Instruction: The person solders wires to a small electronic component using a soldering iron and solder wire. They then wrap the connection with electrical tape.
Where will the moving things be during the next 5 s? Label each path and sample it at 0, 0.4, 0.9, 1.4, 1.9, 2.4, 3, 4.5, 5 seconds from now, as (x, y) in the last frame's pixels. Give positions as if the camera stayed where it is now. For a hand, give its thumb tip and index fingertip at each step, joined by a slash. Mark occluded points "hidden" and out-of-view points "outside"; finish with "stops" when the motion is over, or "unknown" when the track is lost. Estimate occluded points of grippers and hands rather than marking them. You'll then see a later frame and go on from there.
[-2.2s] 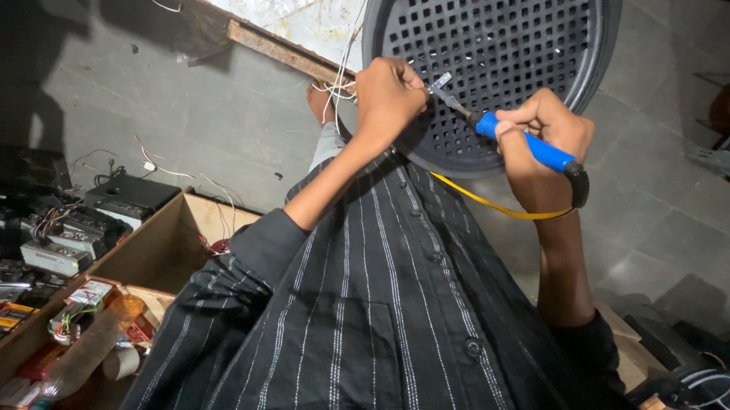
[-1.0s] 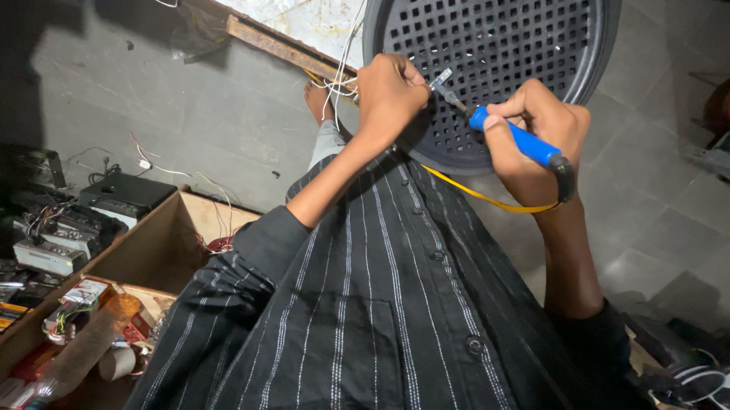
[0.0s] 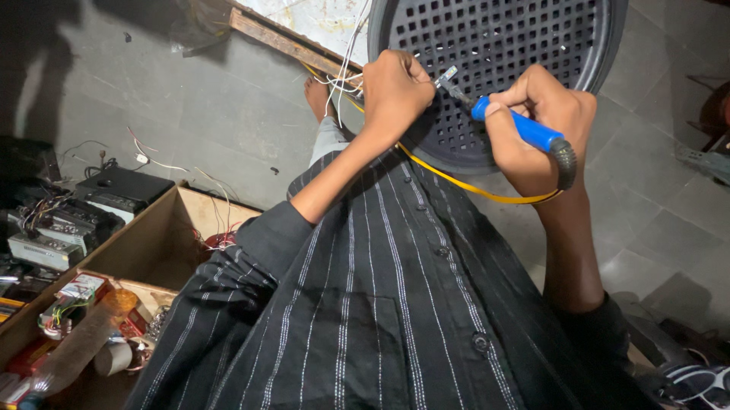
blue soldering iron: (509, 121) (510, 122) (517, 132) (546, 137) (561, 139) (572, 142) (574, 142) (506, 123) (504, 123)
small circuit board with white wires: (446, 76) (446, 77) (446, 76) (447, 75) (447, 77) (436, 76) (431, 78) stops
left hand: (421, 84)/(423, 86) (421, 84)/(424, 87) (423, 84)/(424, 87) (423, 83)/(425, 86) (423, 84)/(424, 88) (414, 86)/(435, 68) (412, 89)/(432, 68) stops
right hand: (498, 101)/(506, 114) (499, 102)/(507, 115) (505, 112)/(515, 121) (541, 118)/(542, 127) (557, 120)/(557, 128) (570, 122)/(568, 134) (575, 123)/(570, 131) (494, 104)/(499, 113) (492, 105)/(497, 114)

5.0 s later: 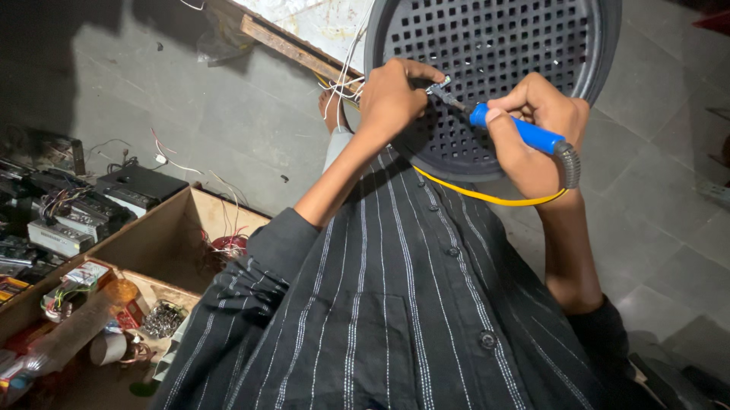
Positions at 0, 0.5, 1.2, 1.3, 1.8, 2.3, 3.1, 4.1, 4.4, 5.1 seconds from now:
blue soldering iron: (508, 126) (500, 122) (500, 121) (500, 121) (495, 122) (492, 121) (503, 122) (497, 119) (488, 117) (494, 117)
right hand: (496, 109)/(501, 118) (488, 105)/(495, 114) (487, 103)/(495, 113) (485, 102)/(492, 112) (482, 101)/(492, 111) (478, 103)/(488, 113) (488, 103)/(497, 113) (482, 98)/(490, 109) (474, 98)/(487, 108) (481, 97)/(491, 109)

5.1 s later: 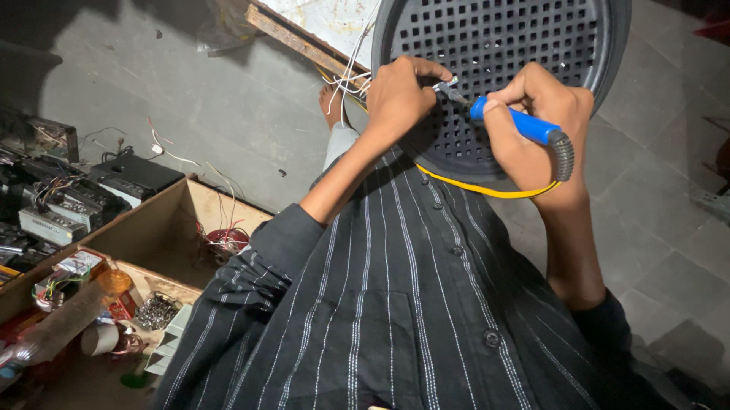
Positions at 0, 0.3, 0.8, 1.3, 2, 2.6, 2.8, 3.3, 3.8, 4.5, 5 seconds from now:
blue soldering iron: (506, 118) (507, 116) (521, 128) (585, 151) (587, 156) (533, 133) (528, 129) (517, 121) (511, 113) stops
right hand: (495, 98)/(503, 110) (493, 96)/(502, 108) (508, 108)/(515, 116) (583, 126)/(578, 131) (585, 134)/(580, 139) (524, 112)/(523, 119) (518, 108)/(517, 116) (506, 102)/(510, 108) (496, 91)/(503, 103) stops

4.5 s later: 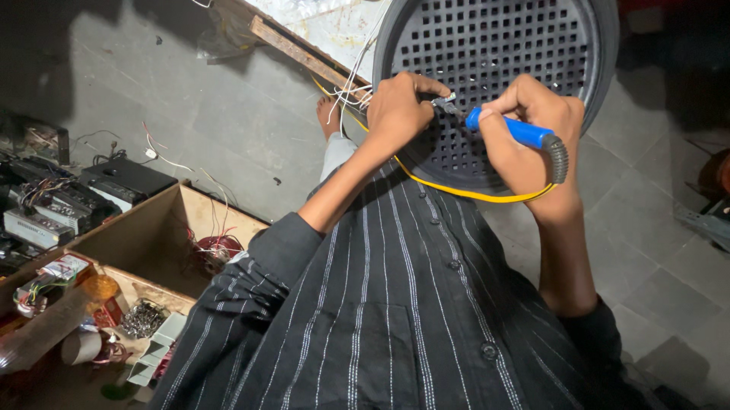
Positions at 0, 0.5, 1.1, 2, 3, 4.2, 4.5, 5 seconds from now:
blue soldering iron: (502, 129) (506, 131) (515, 133) (507, 132) (534, 148) (580, 168) stops
right hand: (491, 107)/(497, 119) (493, 111)/(502, 122) (500, 112)/(505, 123) (495, 109)/(502, 122) (521, 128)/(523, 137) (578, 144)/(571, 154) stops

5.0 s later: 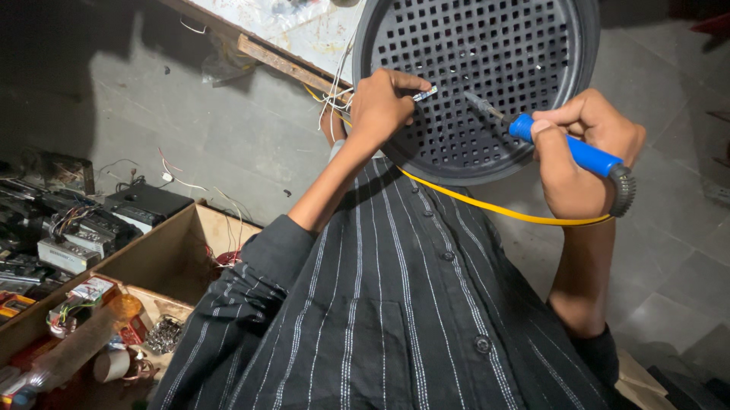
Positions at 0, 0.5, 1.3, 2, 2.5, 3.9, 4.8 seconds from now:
blue soldering iron: (552, 141) (553, 140) (528, 107) (403, 70) (411, 68) (558, 102) (139, 89)
small circuit board with white wires: (424, 93) (425, 92) (420, 81) (408, 79) (414, 85) (409, 52) (452, 51)
left hand: (404, 100)/(426, 84) (405, 101)/(426, 83) (397, 88)/(398, 88) (385, 88)/(385, 87) (392, 91)/(389, 92) (401, 65)/(382, 43) (173, 83)/(203, 94)
right hand: (547, 117)/(542, 128) (548, 116)/(543, 129) (515, 122)/(521, 97) (405, 77)/(415, 63) (415, 79)/(423, 62) (528, 86)/(545, 81) (179, 113)/(179, 73)

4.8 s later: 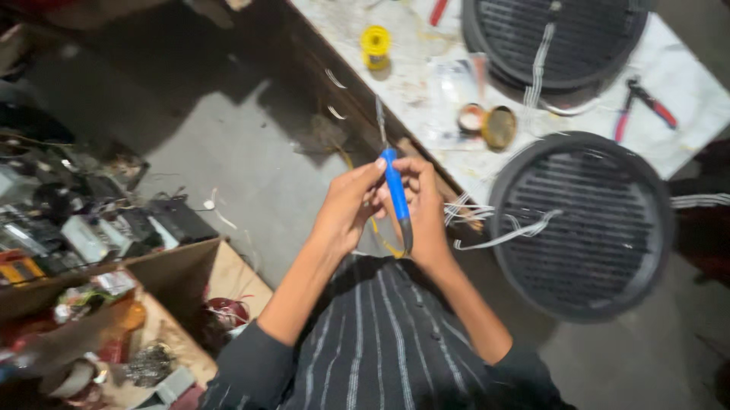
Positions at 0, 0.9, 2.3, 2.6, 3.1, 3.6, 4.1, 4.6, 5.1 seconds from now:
blue soldering iron: (392, 173) (334, 87) (422, 101) stops
roll of black electrical tape: (471, 118) (471, 118) (536, 247) (567, 299) (586, 313) (714, 329) (688, 290) (670, 262) (656, 242)
left hand: (379, 164)/(390, 179) (351, 99)/(347, 97) (538, 233)/(551, 227) (559, 273)/(566, 267) (566, 287)/(567, 281) (682, 358)/(726, 353) outside outside outside
right hand: (380, 188)/(394, 164) (355, 98)/(357, 89) (529, 260)/(546, 239) (564, 307)/(587, 285) (579, 330)/(604, 304) (684, 338)/(690, 327) outside outside (624, 249)/(634, 242)

